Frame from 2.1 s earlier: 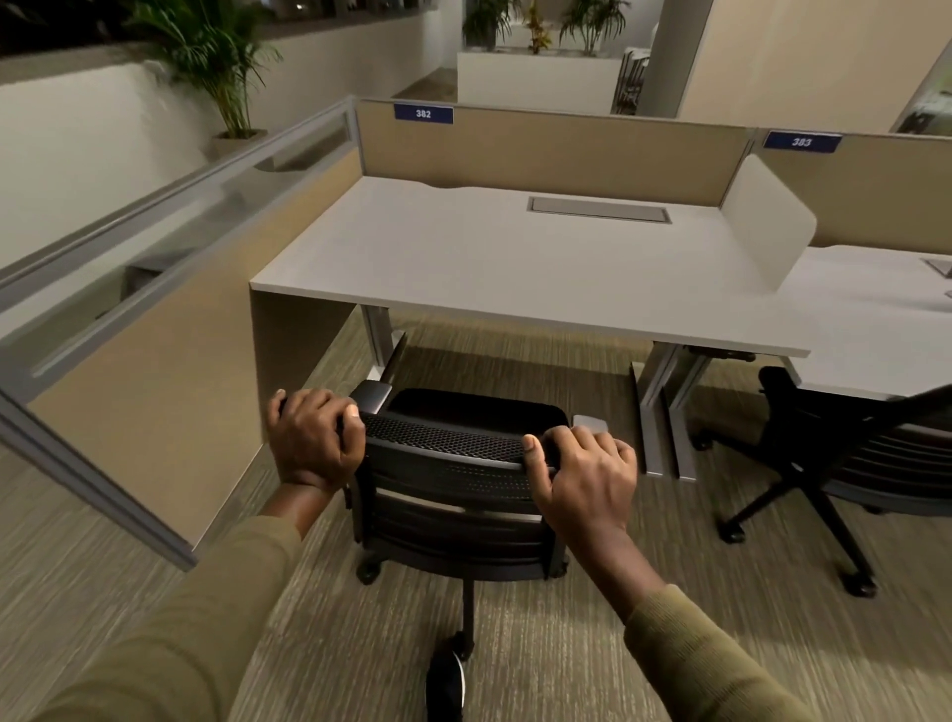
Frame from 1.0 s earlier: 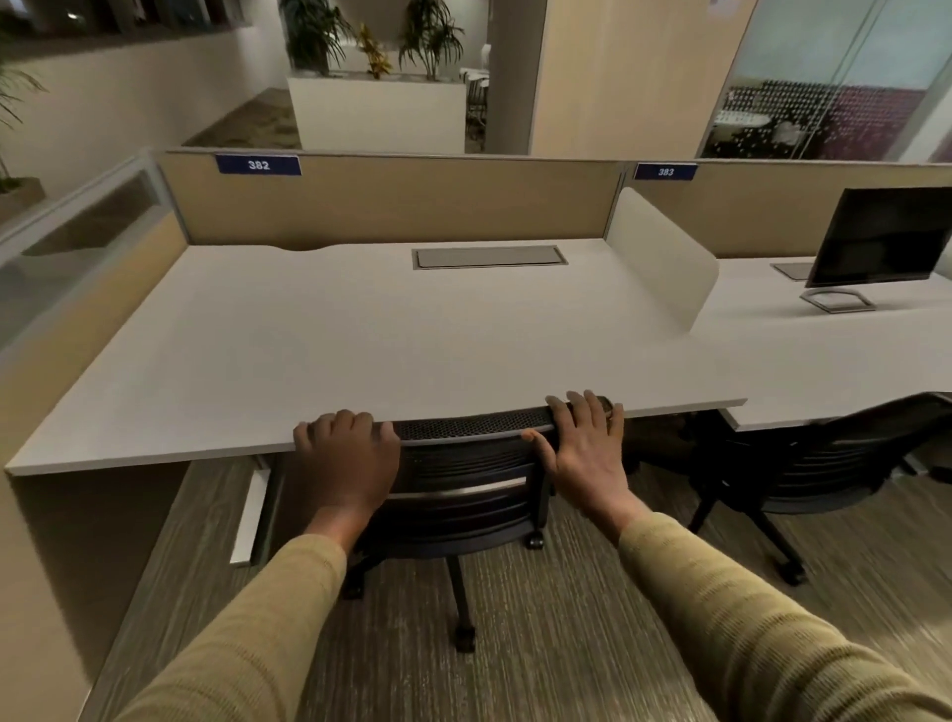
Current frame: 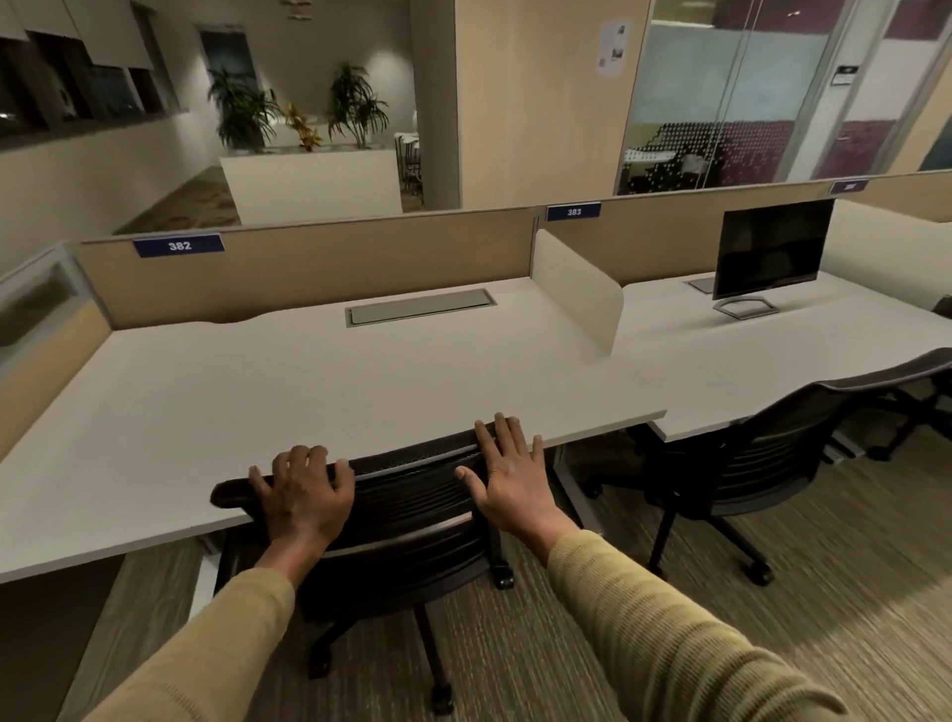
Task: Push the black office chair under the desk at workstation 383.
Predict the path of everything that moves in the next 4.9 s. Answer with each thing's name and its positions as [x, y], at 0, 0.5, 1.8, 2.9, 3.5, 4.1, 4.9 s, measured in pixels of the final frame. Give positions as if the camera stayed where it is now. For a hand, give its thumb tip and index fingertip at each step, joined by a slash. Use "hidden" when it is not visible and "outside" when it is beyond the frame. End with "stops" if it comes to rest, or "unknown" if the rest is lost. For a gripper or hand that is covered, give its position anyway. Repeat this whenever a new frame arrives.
black office chair: [399, 529] [368, 547] stops
black office chair: [751, 462] [751, 462] [751, 462] [820, 486] [911, 508] [945, 503] [878, 450]
left hand: [351, 463]/[338, 468] [653, 429]/[614, 413] [804, 348]/[773, 353] [908, 407]/[880, 435] outside outside [950, 366]/[951, 393]
right hand: [464, 464]/[483, 419] [670, 428]/[684, 390] [828, 349]/[835, 340] [936, 402]/[923, 411] outside outside outside

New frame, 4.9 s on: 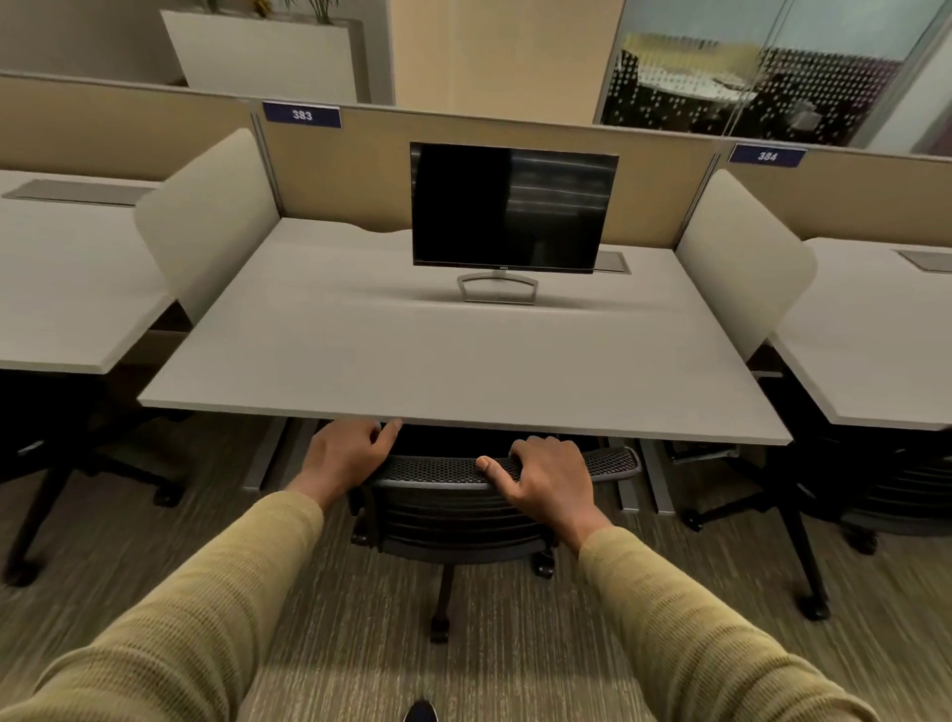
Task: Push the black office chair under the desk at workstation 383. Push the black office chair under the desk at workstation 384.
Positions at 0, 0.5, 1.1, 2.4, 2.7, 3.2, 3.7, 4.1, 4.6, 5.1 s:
black office chair: [458, 506] [468, 481] [466, 480] [549, 476] stops
black office chair: [885, 484] [885, 484] [885, 484] [885, 484] [885, 484] [903, 491] [857, 482] [853, 500] [880, 512] outside
left hand: [396, 422]/[363, 459] [417, 387]/[387, 414] [434, 380]/[403, 406] outside outside outside outside outside outside outside
right hand: [481, 457]/[527, 477] [488, 417]/[522, 431] [504, 412]/[528, 421] outside outside outside outside outside outside outside

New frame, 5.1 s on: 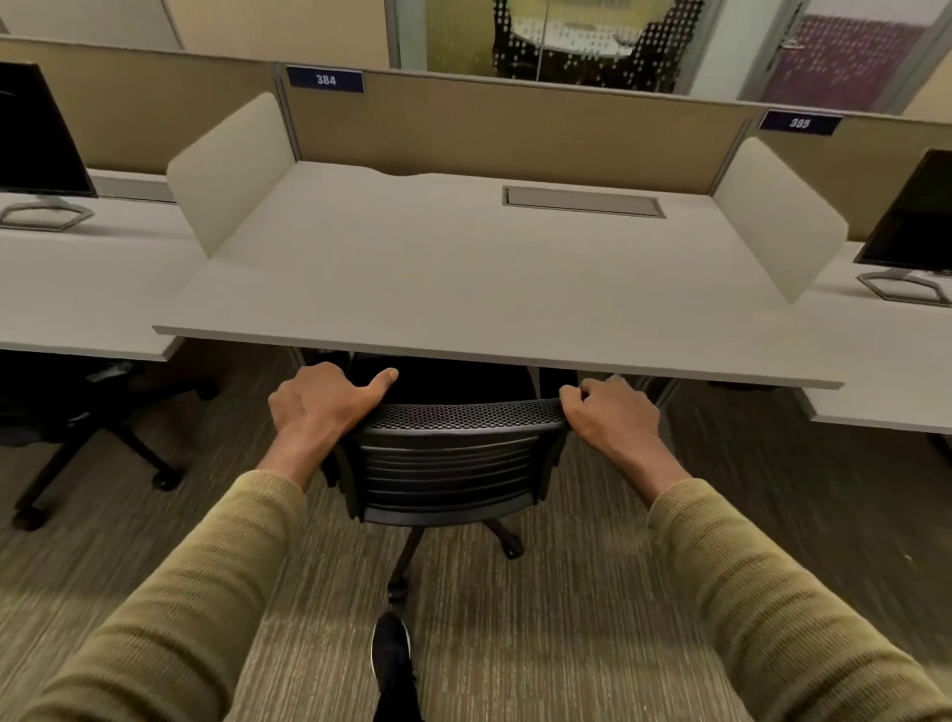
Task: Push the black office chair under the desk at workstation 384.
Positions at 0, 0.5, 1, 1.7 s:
black office chair: [449, 462] [502, 455] [523, 427] [522, 421]
left hand: [405, 369]/[350, 409] [479, 349]/[422, 385] [502, 316]/[459, 343] [469, 302]/[449, 337]
right hand: [571, 385]/[584, 416] [641, 367]/[653, 403] [660, 329]/[672, 357] [617, 336]/[618, 346]

